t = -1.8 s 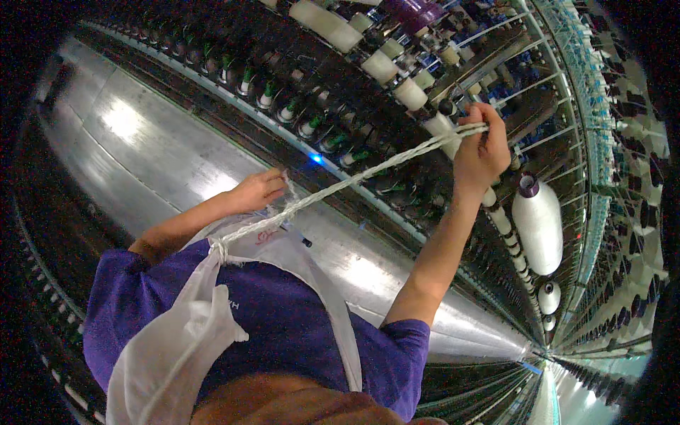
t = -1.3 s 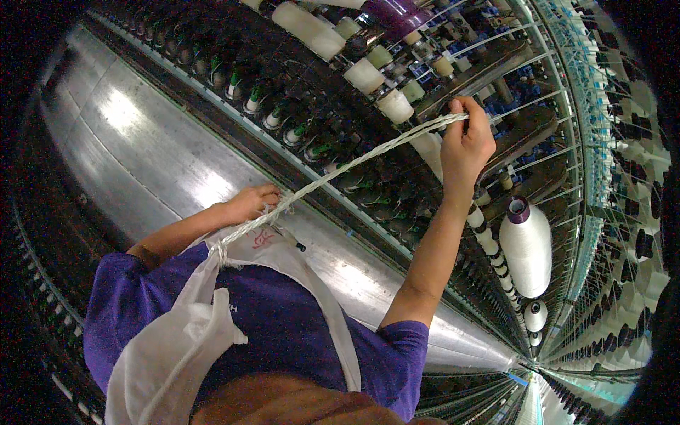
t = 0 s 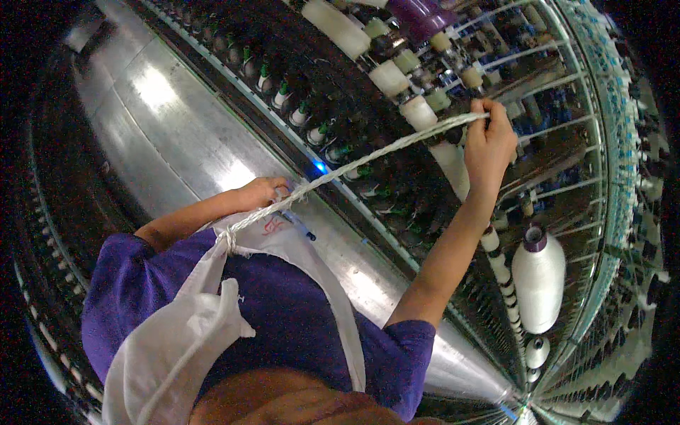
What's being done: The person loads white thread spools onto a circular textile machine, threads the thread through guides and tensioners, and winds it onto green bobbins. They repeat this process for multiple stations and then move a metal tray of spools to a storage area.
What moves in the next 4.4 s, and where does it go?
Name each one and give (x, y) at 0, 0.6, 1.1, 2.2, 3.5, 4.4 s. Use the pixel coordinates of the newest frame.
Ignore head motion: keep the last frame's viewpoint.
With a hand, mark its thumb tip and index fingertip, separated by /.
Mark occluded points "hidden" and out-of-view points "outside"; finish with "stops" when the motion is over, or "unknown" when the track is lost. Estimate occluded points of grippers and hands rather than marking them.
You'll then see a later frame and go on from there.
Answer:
left hand: (276, 208)/(285, 199) (214, 168)/(218, 161) (108, 132)/(107, 125) (66, 89)/(67, 91) unknown
right hand: (475, 102)/(481, 105) (322, 66)/(338, 54) (126, 83)/(129, 80) (92, 33)/(93, 32) unknown

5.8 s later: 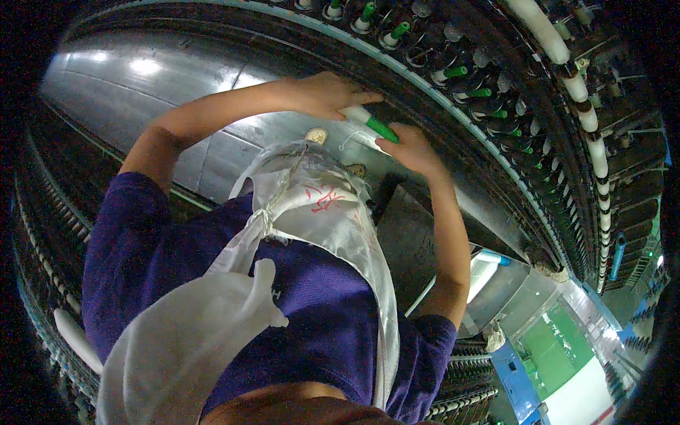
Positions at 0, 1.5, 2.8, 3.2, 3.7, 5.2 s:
green bobbin with white yarn: (369, 121) (248, 43) (405, 33) (446, 52) (427, 50) (427, 50)
rod with white rollers: (540, 30) (540, 30) (540, 30) (540, 30) (540, 30) (430, 77)
left hand: (345, 110)/(386, 93) (244, 22)/(243, 27) (386, 33)/(402, 18) (455, 54)/(453, 42) (427, 71)/(426, 51) (430, 76)/(457, 74)
right hand: (379, 144)/(387, 139) (408, 77)/(424, 73) (445, 65)/(445, 64) (541, 74)/(527, 61) (554, 51)/(544, 42) (546, 25)/(548, 31)

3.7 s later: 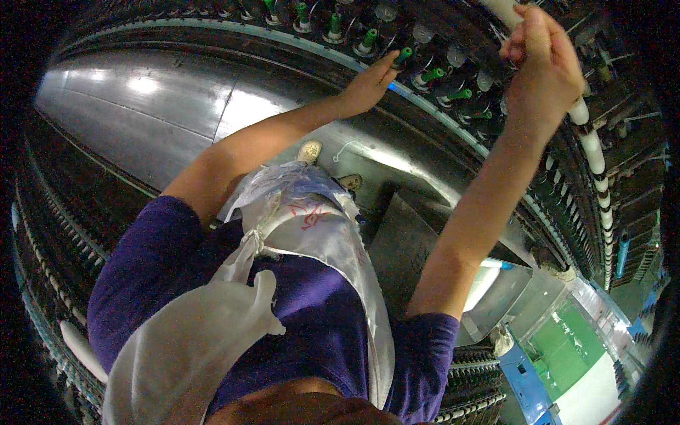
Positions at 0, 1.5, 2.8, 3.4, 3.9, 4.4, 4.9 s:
rod with white rollers: (508, 13) (389, 80) outside hidden hidden hidden hidden
metal cart: (483, 297) (483, 297) (458, 292) (467, 293) (472, 291) (480, 286) (494, 287)
empty blue tube: (622, 257) (622, 257) (622, 257) (622, 257) (622, 257) (611, 145) (526, 281)
left hand: (397, 73)/(395, 52) (388, 78)/(418, 71) (454, 144)/(478, 141) (423, 241)/(439, 263) (436, 234)/(456, 260) (595, 123)/(618, 124) (523, 266)/(538, 276)
right hand: (526, 25)/(513, 17) (523, 5)/(527, 11) (398, 300)/(426, 308) (398, 295)/(419, 300) (410, 288)/(432, 295) (421, 282)/(444, 293) (435, 293)/(461, 300)

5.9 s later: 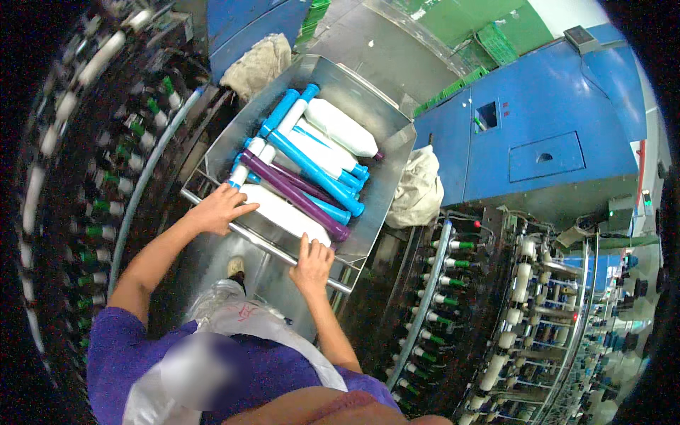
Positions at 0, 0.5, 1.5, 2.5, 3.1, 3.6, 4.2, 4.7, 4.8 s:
metal cart: (303, 168) (359, 117) (396, 40) (403, 12) (414, 11) (428, 18) (420, 23) (409, 34) (408, 34)
left hand: (229, 223)/(259, 202) (320, 144)/(347, 124) (376, 35)/(393, 29) outside outside (403, 8)/(414, 6) (398, 14)/(407, 12) (394, 27)/(403, 25) (395, 30)/(404, 27)
right hand: (301, 262)/(308, 233) (384, 180)/(389, 150) (415, 62)/(417, 48) (407, 19)/(412, 12) (417, 13)/(424, 11) (424, 27)/(431, 22) (417, 33)/(424, 27) (416, 47)/(422, 41) (418, 49)/(423, 42)

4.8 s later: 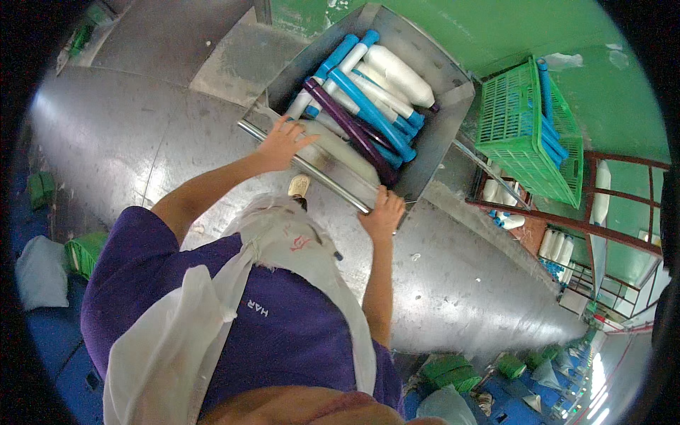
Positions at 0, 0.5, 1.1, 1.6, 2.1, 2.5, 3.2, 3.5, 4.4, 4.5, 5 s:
metal cart: (361, 108) (373, 98) (384, 100) stops
empty blue tube: (372, 115) (372, 115) (350, 120) (493, 23) (542, 81) (542, 81) (542, 81) (542, 81) (542, 81) (542, 81) (547, 103)
empty purple tube: (351, 130) (351, 130) (340, 121) (479, 42) (558, 149) stops
empty purple tube: (370, 132) (370, 132) (370, 132) (370, 132) (370, 132) (368, 136) (461, 140) (515, 137) (542, 164) (551, 164) (558, 168)
empty blue tube: (381, 74) (381, 74) (381, 74) (381, 74) (381, 74) (392, 82) (401, 106) (423, 57) (546, 145) (554, 148) (569, 155)
left hand: (290, 154)/(318, 136) (315, 161)/(343, 139) (338, 121)/(333, 102) (324, 90)/(322, 76) (359, 129)/(362, 118) (380, 88)/(373, 78) (360, 98)/(364, 86) (420, 72)/(413, 58) (487, 76)/(481, 66) (509, 68)/(501, 55) (537, 86)/(531, 67)
right hand: (360, 214)/(382, 188) (376, 140)/(389, 100) (359, 131)/(362, 99) (475, 55)/(501, 34) (485, 132)/(490, 119) (377, 145)/(381, 133) (490, 161)/(494, 141) (485, 168)/(489, 160) (563, 153)/(550, 139) (575, 153)/(564, 143) (529, 217)/(535, 214)

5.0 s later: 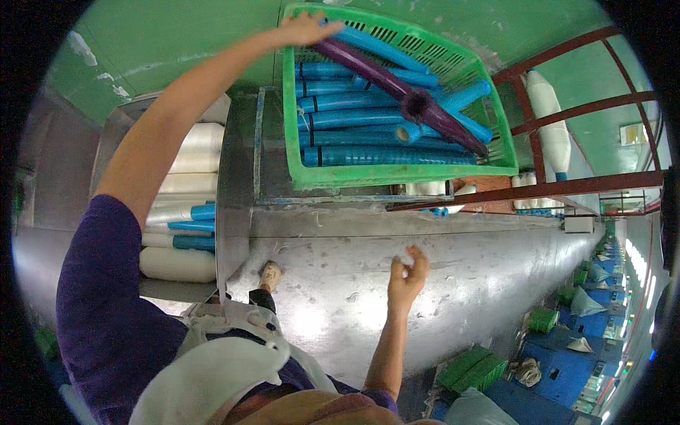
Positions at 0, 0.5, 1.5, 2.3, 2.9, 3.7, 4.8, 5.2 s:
empty blue tube: (376, 47) (444, 114) hidden hidden hidden hidden hidden hidden
blue tube wrapped in white fibre: (123, 200) (123, 200) (127, 214) (145, 197) (156, 270) (164, 285) (249, 295) (228, 297)
left hand: (336, 36)/(322, 15) (424, 110)/(431, 102) (130, 162)/(132, 147) (139, 185)/(143, 170) (121, 174)/(146, 178) (156, 300)/(164, 290) (189, 274)/(195, 257) (166, 246)/(175, 234)
right hand: (392, 258)/(405, 246) (314, 325)/(313, 320) (276, 362)/(278, 358) (213, 326)/(213, 327) (176, 288)/(179, 276) (175, 350)/(171, 340) (233, 304)/(225, 289) (220, 316)/(221, 301)

